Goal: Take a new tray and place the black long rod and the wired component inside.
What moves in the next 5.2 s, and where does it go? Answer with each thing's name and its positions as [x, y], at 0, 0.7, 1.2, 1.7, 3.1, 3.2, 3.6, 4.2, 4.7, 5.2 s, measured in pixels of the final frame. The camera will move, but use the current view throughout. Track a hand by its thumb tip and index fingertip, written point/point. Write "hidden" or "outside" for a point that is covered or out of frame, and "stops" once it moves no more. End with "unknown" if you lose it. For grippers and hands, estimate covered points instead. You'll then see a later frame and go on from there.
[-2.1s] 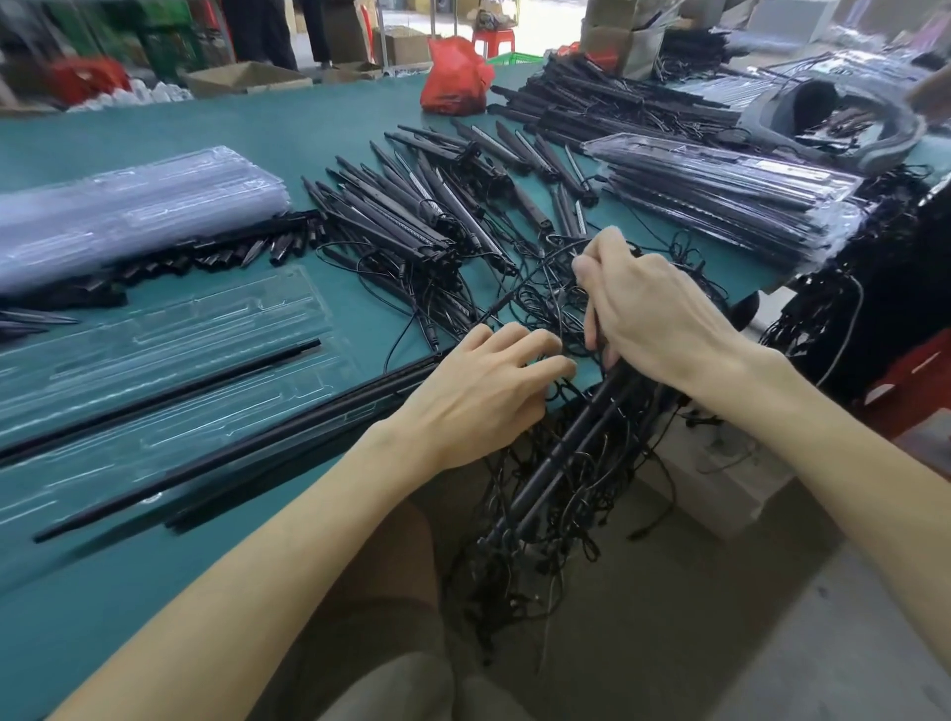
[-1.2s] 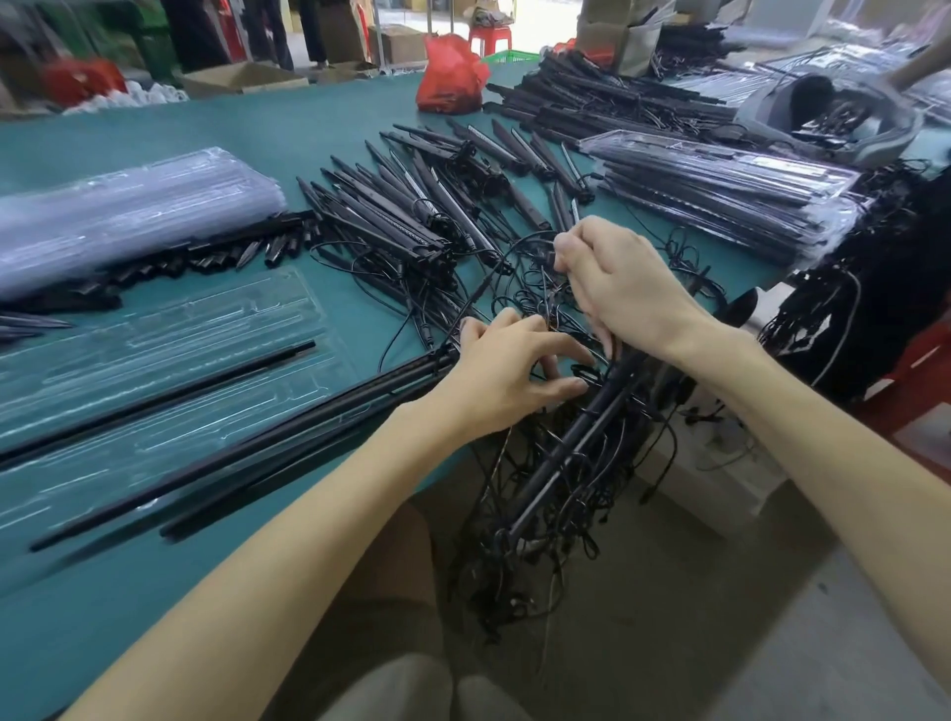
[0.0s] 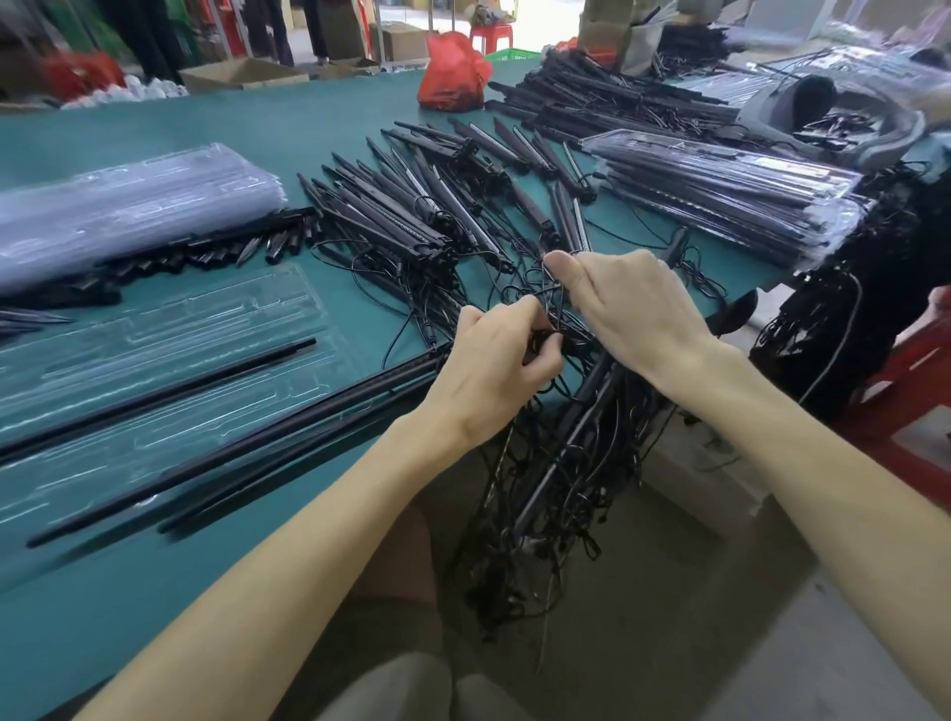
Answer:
black folding light bar with USB cable: [253, 446] [253, 446] [253, 446] [253, 446] [255, 447] [252, 445] [318, 431] [302, 423] [270, 387] [216, 291]
left hand: [554, 333]/[538, 341] [549, 343]/[537, 343] [550, 369]/[528, 359] [558, 349]/[522, 336] [537, 263]/[545, 278] [526, 257]/[532, 267] [421, 273]/[418, 310] [396, 393]/[380, 367] [382, 362]/[359, 355] [255, 250]/[262, 288]
right hand: [554, 249]/[594, 306] [568, 358]/[561, 342] [564, 332]/[568, 332] [568, 273]/[564, 280] [552, 268]/[559, 347] [542, 300]/[556, 340] [515, 202]/[497, 235] [439, 225]/[418, 247] [513, 214]/[484, 234] [485, 212]/[462, 229]

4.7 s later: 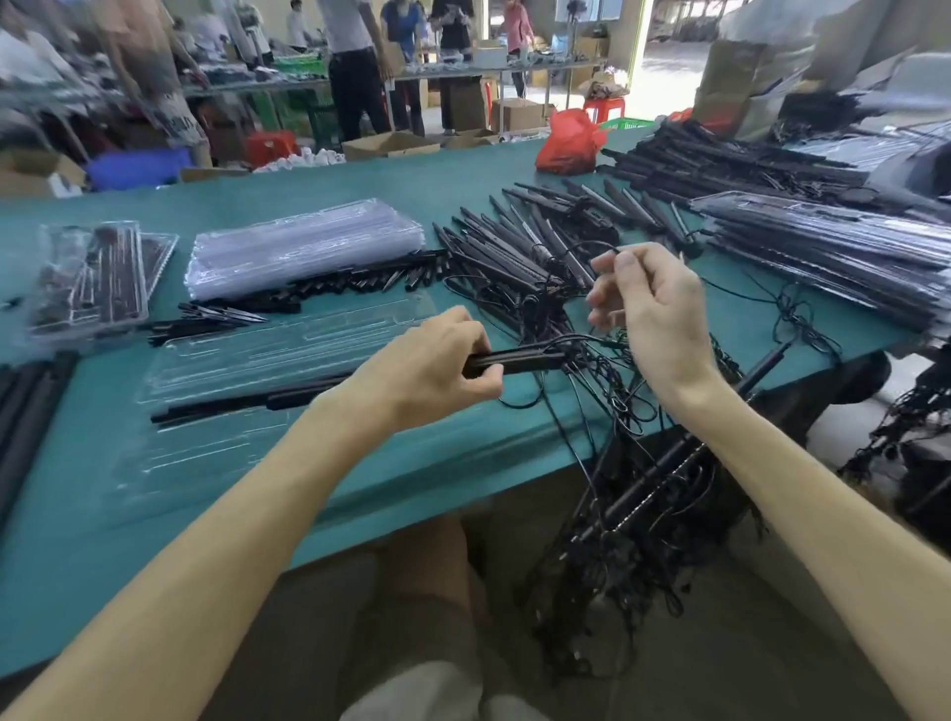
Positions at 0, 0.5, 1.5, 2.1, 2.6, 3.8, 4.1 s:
black folding light bar with USB cable: [416, 376] [393, 300] [416, 324] [465, 309] [448, 320] [408, 313] [398, 276]
left hand: [503, 367]/[483, 362] [426, 271]/[424, 300] [468, 278]/[462, 303] [520, 281]/[515, 299] [512, 264]/[505, 291] [454, 218]/[460, 249] [431, 166]/[447, 205]
right hand: [627, 255]/[600, 271] [603, 252]/[581, 266] [579, 230]/[593, 249] [680, 321]/[699, 304] [694, 295]/[687, 287] [711, 303]/[704, 302] [700, 323]/[693, 321]

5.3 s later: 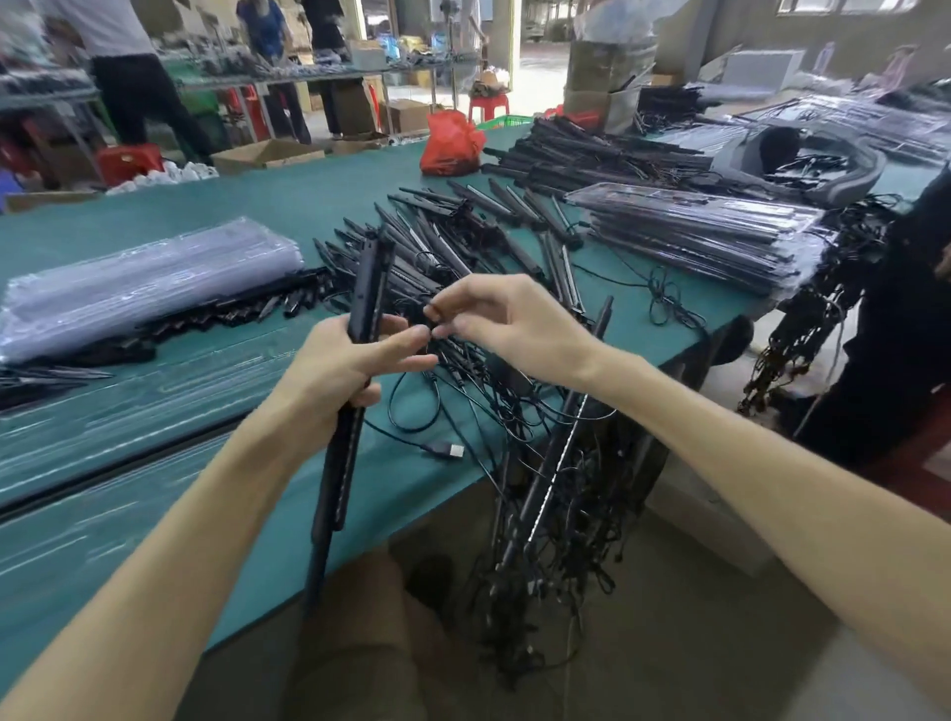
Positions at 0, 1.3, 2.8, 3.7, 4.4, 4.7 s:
black folding light bar with USB cable: [349, 401] [342, 382] [144, 385] [44, 438] outside outside
left hand: [429, 330]/[411, 329] [369, 300]/[376, 290] [122, 255]/[130, 274] [92, 279]/[140, 319] outside/[23, 319] outside/[59, 283]
right hand: [463, 322]/[439, 309] [617, 295]/[612, 305] [464, 237]/[463, 228] [233, 407]/[258, 370] [377, 299]/[361, 299] [374, 335]/[398, 306]

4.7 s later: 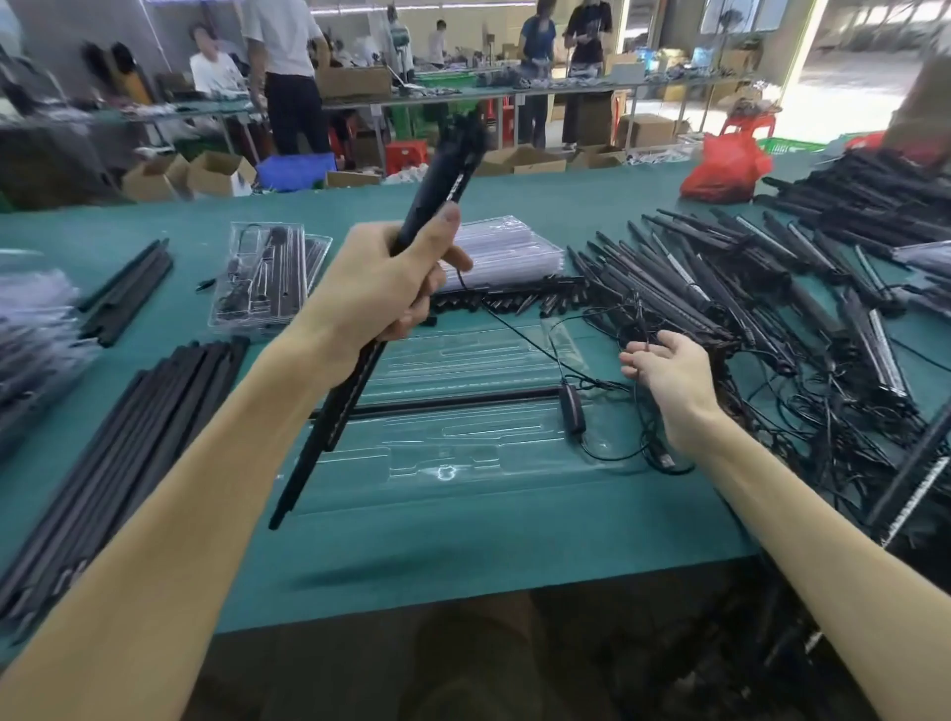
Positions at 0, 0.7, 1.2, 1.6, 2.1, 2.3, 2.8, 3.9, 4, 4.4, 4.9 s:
black folding light bar with USB cable: [379, 327] [400, 391] [391, 412] [507, 342] [642, 325] [597, 367] [573, 348] stops
left hand: [451, 207]/[462, 264] [324, 300]/[365, 307] [311, 342]/[348, 335] [385, 356]/[400, 354] [328, 373]/[354, 363] [319, 347]/[341, 336] [355, 317]/[379, 308] [365, 326]/[385, 319] [372, 324]/[386, 321] [389, 296]/[382, 292] [476, 374]/[469, 373]
right hand: [638, 359]/[663, 335] [506, 423]/[495, 429] [467, 460]/[463, 436] [522, 381]/[546, 408] [660, 374]/[675, 369] [652, 413]/[660, 381] [544, 441]/[526, 409] [632, 416]/[620, 397] [628, 417]/[615, 405] stops

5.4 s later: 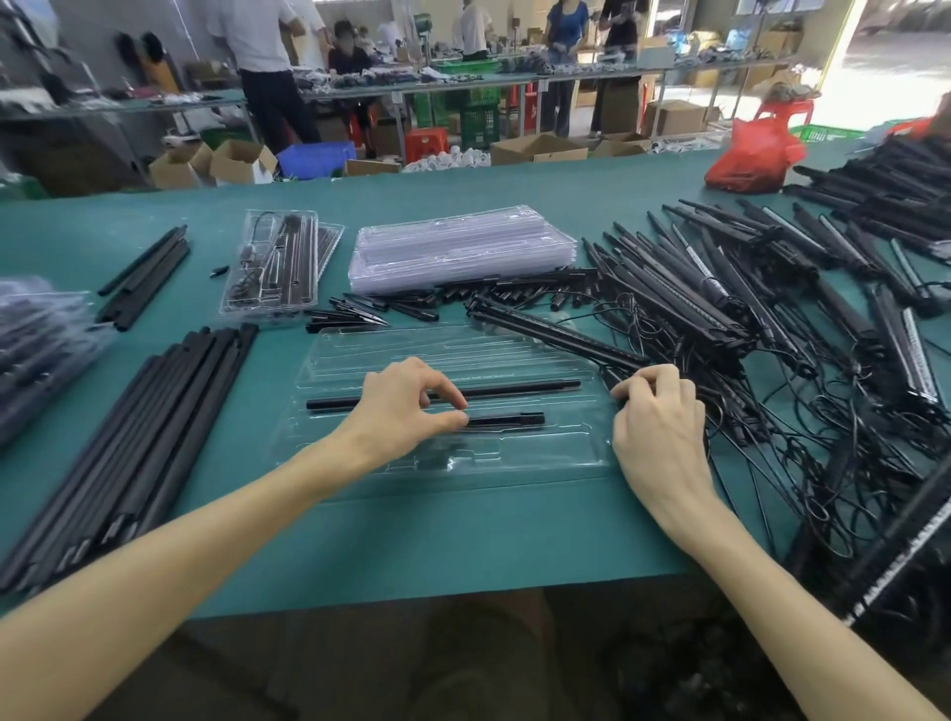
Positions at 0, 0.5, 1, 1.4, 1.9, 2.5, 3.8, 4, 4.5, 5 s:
black folding light bar with USB cable: [582, 345] [587, 347] [584, 315] [504, 322] [468, 407] [460, 404] [464, 410] [465, 413] [477, 418] [472, 417]
left hand: [469, 416]/[464, 407] [517, 332]/[534, 305] [528, 311]/[563, 294] [481, 326]/[492, 306] [412, 411]/[454, 390] [457, 415]/[450, 377] [445, 408]/[453, 402] [448, 417]/[453, 407] [458, 414]/[459, 403] [455, 406]/[449, 401]
right hand: [640, 410]/[627, 402] [642, 410]/[630, 389] [653, 416]/[638, 379] [660, 403]/[641, 375] [651, 405]/[628, 393] [648, 405]/[625, 400] [645, 403]/[624, 399] [647, 406]/[625, 399] [568, 421]/[558, 407] [570, 421]/[554, 398]

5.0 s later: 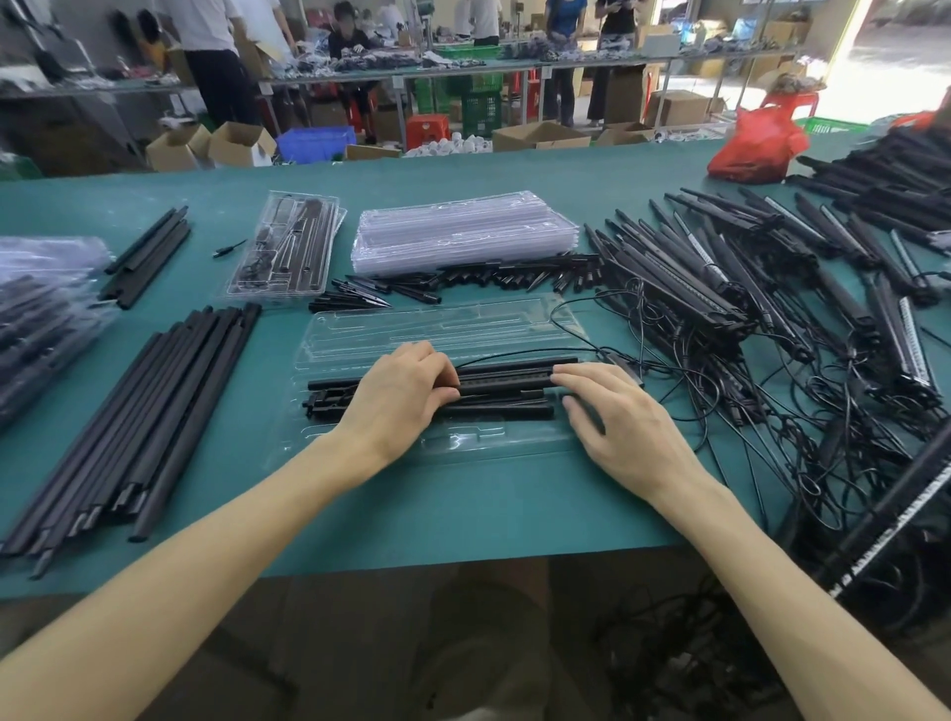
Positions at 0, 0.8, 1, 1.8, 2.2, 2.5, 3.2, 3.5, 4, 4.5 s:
black folding light bar with USB cable: [475, 394] [447, 391] [444, 391] [438, 391] [436, 389] [436, 389] [444, 388] [444, 386] stops
left hand: [458, 385]/[452, 380] [366, 372]/[367, 377] [354, 406]/[363, 386] [344, 409]/[353, 387] [350, 409]/[353, 388] [371, 395]/[377, 383] [371, 391]/[378, 385] [372, 389]/[377, 382] [375, 397]/[377, 385] [376, 373]/[377, 374]
right hand: [570, 400]/[555, 378] [595, 384]/[583, 369] [601, 384]/[582, 372] [584, 374]/[569, 369] [580, 369]/[567, 369] [579, 375]/[565, 369] [577, 368]/[565, 366] [581, 369]/[569, 364] [578, 374]/[567, 371] [575, 376]/[568, 372]

